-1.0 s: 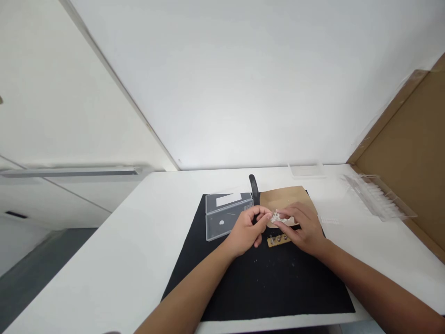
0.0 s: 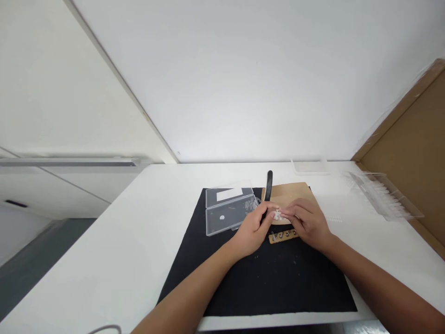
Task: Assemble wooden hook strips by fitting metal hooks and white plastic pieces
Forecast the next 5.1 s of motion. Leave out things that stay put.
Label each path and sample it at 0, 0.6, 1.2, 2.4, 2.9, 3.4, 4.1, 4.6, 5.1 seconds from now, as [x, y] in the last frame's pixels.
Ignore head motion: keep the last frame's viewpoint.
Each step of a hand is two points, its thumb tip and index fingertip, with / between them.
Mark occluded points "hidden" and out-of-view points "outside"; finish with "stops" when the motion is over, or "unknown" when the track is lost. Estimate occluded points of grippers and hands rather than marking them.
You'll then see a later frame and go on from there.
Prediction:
black nail file: [268, 193] [283, 205] [286, 205] [280, 205] [279, 206] [279, 204] [279, 206] [282, 199] [281, 203]
small clear nail tip: [280, 211] [290, 201] [291, 202] [286, 199] [280, 204] [285, 198] [281, 206] [301, 192] [296, 196]
left hand: [275, 212]/[278, 211] [279, 217]/[287, 208] [280, 218]/[286, 225] [276, 215]/[275, 227] [275, 216]/[274, 228] [274, 216]/[277, 223] [275, 216]/[278, 222] [267, 209]/[270, 202] [271, 211]/[272, 212]
right hand: [286, 214]/[281, 214] [293, 203]/[294, 207] [293, 203]/[295, 208] [288, 199]/[292, 206] [284, 202]/[290, 210] [285, 201]/[291, 208] [284, 203]/[291, 211] [300, 194]/[304, 199] [297, 197]/[302, 202]

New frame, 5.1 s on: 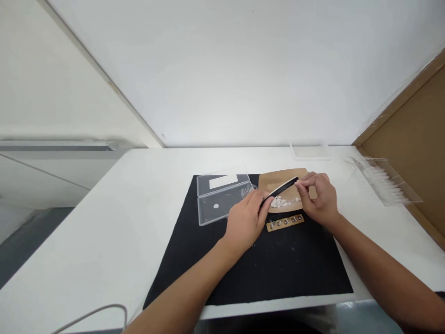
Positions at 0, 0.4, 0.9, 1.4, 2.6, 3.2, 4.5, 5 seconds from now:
black nail file: [280, 190] [279, 193] [276, 195] [277, 193] [274, 190] [275, 190] [242, 185] [237, 190]
small clear nail tip: [296, 183] [291, 185] [283, 189] [288, 186] [281, 184] [280, 187] [277, 209] [282, 210]
left hand: [269, 199]/[269, 200] [273, 201]/[276, 205] [273, 200]/[276, 208] [273, 199]/[278, 206] [272, 198]/[272, 212] [272, 197]/[270, 213] [244, 188]/[241, 185] [280, 208]/[280, 210]
right hand: [297, 184]/[302, 189] [292, 186]/[295, 191] [286, 187]/[292, 193] [290, 185]/[296, 192] [283, 186]/[289, 195] [282, 186]/[289, 195] [284, 207]/[290, 220] [285, 209]/[292, 223]

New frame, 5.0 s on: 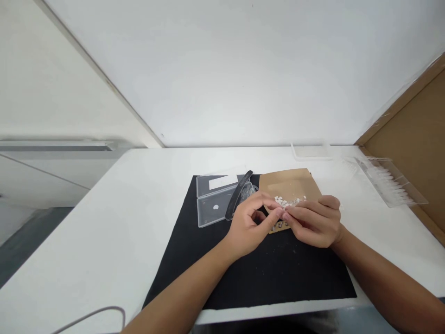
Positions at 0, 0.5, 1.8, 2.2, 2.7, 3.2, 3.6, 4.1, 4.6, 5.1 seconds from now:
small clear nail tip: [284, 212] [288, 218] [283, 214] [278, 224] stops
left hand: [282, 209]/[282, 212] [287, 221]/[286, 221] [282, 213]/[279, 223] [270, 209]/[272, 214] [269, 210]/[273, 214] stops
right hand: [286, 211]/[294, 225] [286, 217]/[294, 224] [280, 226]/[287, 216] [277, 229]/[288, 222] [277, 231]/[288, 222] [278, 230]/[287, 220] [276, 230]/[285, 221] [276, 231]/[285, 221] [275, 231]/[286, 222] [277, 231]/[284, 225]

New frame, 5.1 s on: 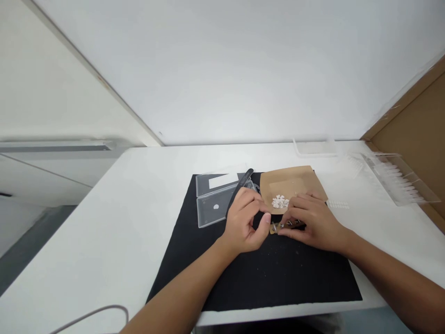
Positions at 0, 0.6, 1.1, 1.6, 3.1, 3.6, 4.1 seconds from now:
small clear nail tip: hidden hidden hidden hidden [269, 195] [284, 213] [285, 213]
left hand: [268, 213]/[273, 215] [231, 179]/[229, 187] [244, 194]/[236, 190] [244, 204]/[245, 202] [270, 198]/[269, 195] [290, 219]/[280, 217] [285, 211]/[282, 214]
right hand: [279, 232]/[286, 225] [280, 228]/[288, 228] [280, 228]/[286, 225] [287, 219]/[292, 223] [287, 212]/[287, 207] [285, 218]/[286, 212] [289, 215]/[289, 214]

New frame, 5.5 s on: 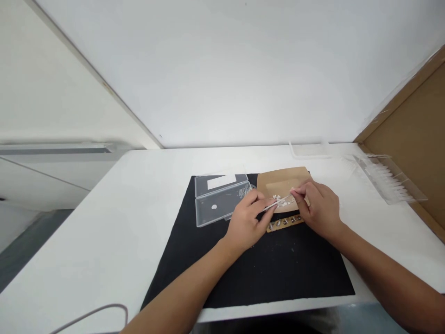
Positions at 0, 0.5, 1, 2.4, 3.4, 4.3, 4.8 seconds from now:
black nail file: [274, 203] [277, 198] [277, 197] [274, 195] [273, 195] [276, 189] [280, 194]
small clear nail tip: [291, 190] [290, 191] [293, 184] [282, 192] [279, 194] [298, 187] [293, 189]
left hand: [274, 204]/[279, 201] [275, 204]/[277, 210] [275, 201]/[279, 209] [274, 201]/[275, 213] [273, 199]/[279, 204] [271, 199]/[273, 190] [273, 202]/[275, 200]
right hand: [293, 190]/[298, 196] [291, 191]/[295, 197] [293, 185]/[296, 192] [285, 191]/[291, 198] [282, 191]/[290, 199] [300, 189]/[303, 196] [293, 189]/[299, 196]

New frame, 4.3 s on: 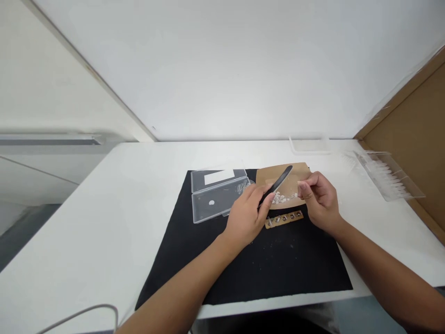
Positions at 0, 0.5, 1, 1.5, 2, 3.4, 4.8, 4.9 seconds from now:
black nail file: [276, 185] [280, 191] [276, 189] [275, 190] [274, 191] [275, 188] [241, 177] [240, 174]
small clear nail tip: [299, 184] [293, 185] [281, 188] [280, 187] [278, 185] [283, 181] [279, 198] [278, 199]
left hand: [271, 195]/[273, 186] [273, 199]/[274, 197] [273, 197]/[278, 197] [272, 197]/[275, 203] [274, 198]/[277, 203] [273, 196]/[275, 202] [247, 183]/[247, 182] [259, 189]/[261, 190]
right hand: [300, 185]/[303, 193] [293, 185]/[298, 192] [283, 186]/[290, 194] [282, 185]/[290, 193] [283, 184]/[291, 192] [284, 182]/[291, 191] [282, 197]/[293, 204] [282, 197]/[289, 204]

